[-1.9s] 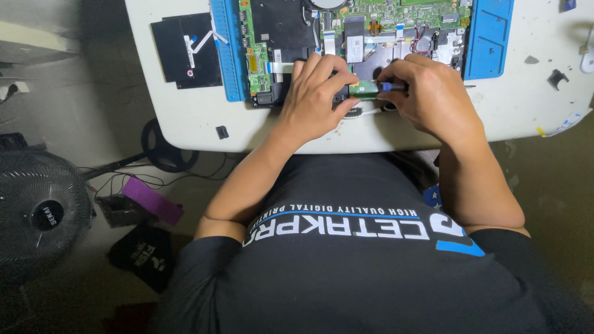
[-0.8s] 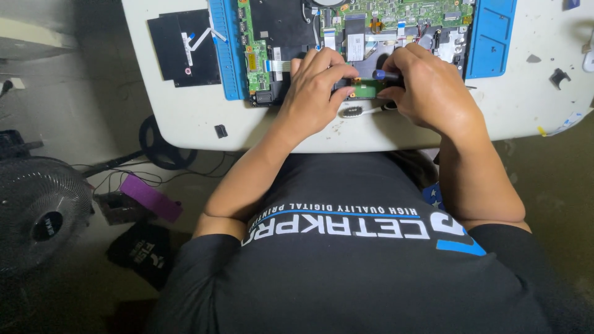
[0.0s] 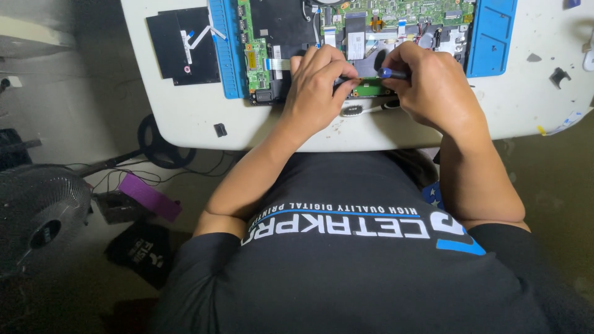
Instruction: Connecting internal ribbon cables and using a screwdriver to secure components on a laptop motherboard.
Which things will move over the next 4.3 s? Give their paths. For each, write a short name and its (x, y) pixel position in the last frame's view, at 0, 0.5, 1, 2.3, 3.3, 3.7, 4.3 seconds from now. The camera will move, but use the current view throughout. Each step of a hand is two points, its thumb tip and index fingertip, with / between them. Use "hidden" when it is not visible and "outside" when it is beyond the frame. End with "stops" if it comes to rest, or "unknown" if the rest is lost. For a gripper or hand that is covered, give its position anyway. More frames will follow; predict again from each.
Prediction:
black precision screwdriver with blue cap: (397, 74) (400, 73) (400, 71) (404, 57) (398, 64) (401, 63) (396, 65)
left hand: (358, 84)/(352, 79) (361, 84)/(355, 77) (361, 82)/(354, 78) (362, 74)/(352, 77) (360, 78)/(349, 79) (353, 67)/(351, 72) (363, 97)/(355, 76)
right hand: (389, 81)/(391, 69) (392, 82)/(394, 73) (392, 82)/(392, 70) (391, 70)/(399, 74) (389, 77)/(392, 80) stops

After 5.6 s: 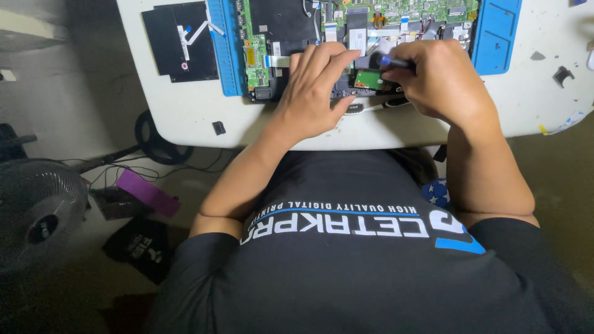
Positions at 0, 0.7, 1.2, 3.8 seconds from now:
black precision screwdriver with blue cap: (401, 63) (389, 69) (386, 68) outside
left hand: (355, 99)/(356, 55) (358, 100)/(353, 76) (359, 96)/(352, 76) outside
right hand: (390, 72)/(407, 81) (383, 75)/(379, 70) (381, 75)/(385, 71) outside

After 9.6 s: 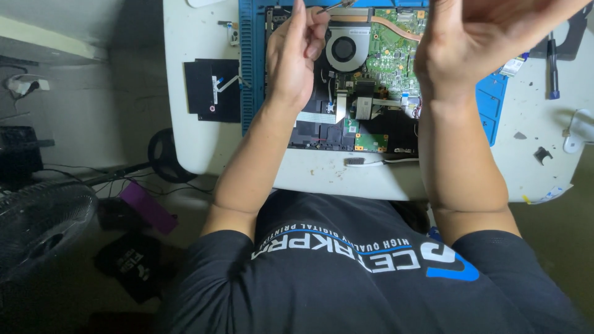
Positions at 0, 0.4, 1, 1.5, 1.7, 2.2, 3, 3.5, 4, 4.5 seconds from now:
black precision screwdriver with blue cap: hidden hidden (424, 123) (407, 124) (391, 142) (400, 137) (407, 133) (406, 140) (400, 143) (396, 118)
left hand: (300, 12)/(327, 20) (344, 116)/(344, 115) (357, 167)/(361, 152) (357, 168)/(359, 153) (355, 169)/(360, 153) (309, 93)/(305, 74) (303, 65)/(309, 58) (301, 56)/(304, 64) (306, 55)/(302, 63) (337, 49)/(348, 55)

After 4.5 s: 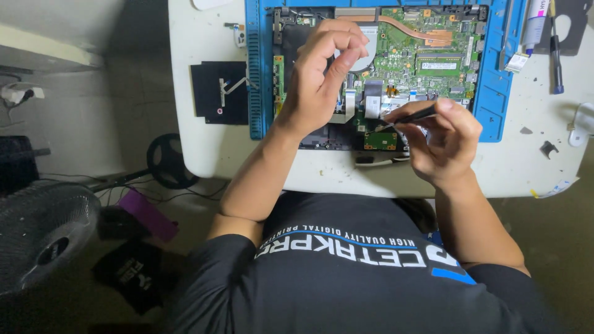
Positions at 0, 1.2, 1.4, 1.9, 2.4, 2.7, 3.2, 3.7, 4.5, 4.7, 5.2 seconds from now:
black precision screwdriver with blue cap: (410, 117) (504, 81) (504, 76) (517, 97) (481, 135) (462, 139) (454, 137) (445, 146) (451, 139) (458, 139) (460, 143)
left hand: (352, 50)/(361, 55) (363, 56)/(377, 69) (365, 57)/(378, 72) (359, 71)/(381, 90) (360, 116)/(373, 125) (339, 122)/(354, 130) (321, 122)/(337, 129) (291, 98)/(303, 101) (294, 88)/(296, 81) (290, 80)/(292, 75) (295, 62)/(297, 55)
right hand: (401, 125)/(442, 108) (517, 82)/outside (520, 75)/(570, 82) (542, 101)/(544, 90) (465, 132)/(540, 137) (454, 133)/(513, 136) (451, 135)/(504, 138) (443, 144)/(483, 149) (456, 141)/(496, 148) (456, 135)/(508, 146) (456, 140)/(507, 156)

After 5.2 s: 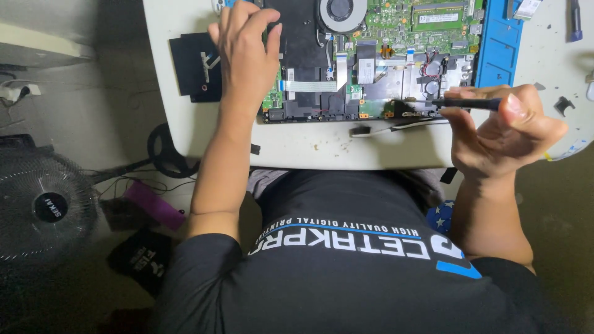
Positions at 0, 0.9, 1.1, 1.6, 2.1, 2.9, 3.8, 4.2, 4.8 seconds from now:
black precision screwdriver with blue cap: (457, 102) (457, 80) (488, 62) (465, 61) (440, 69) (462, 77) (475, 88) (472, 99) (468, 118)
left hand: (276, 29)/(277, 20) (299, 21)/(299, 24) (309, 61)/(318, 32) (377, 91)/(373, 87) (368, 78)/(359, 89) (347, 80)/(350, 86) (338, 81)/(348, 89) (342, 83)/(350, 95) (355, 117)/(354, 118)
right hand: (453, 100)/(509, 110) (451, 78)/(531, 63) (486, 63)/(584, 52) (459, 55)/(585, 34) (420, 61)/(519, 50) (460, 65)/(574, 76) (486, 85)/outside (478, 95)/outside (458, 108)/(552, 116)

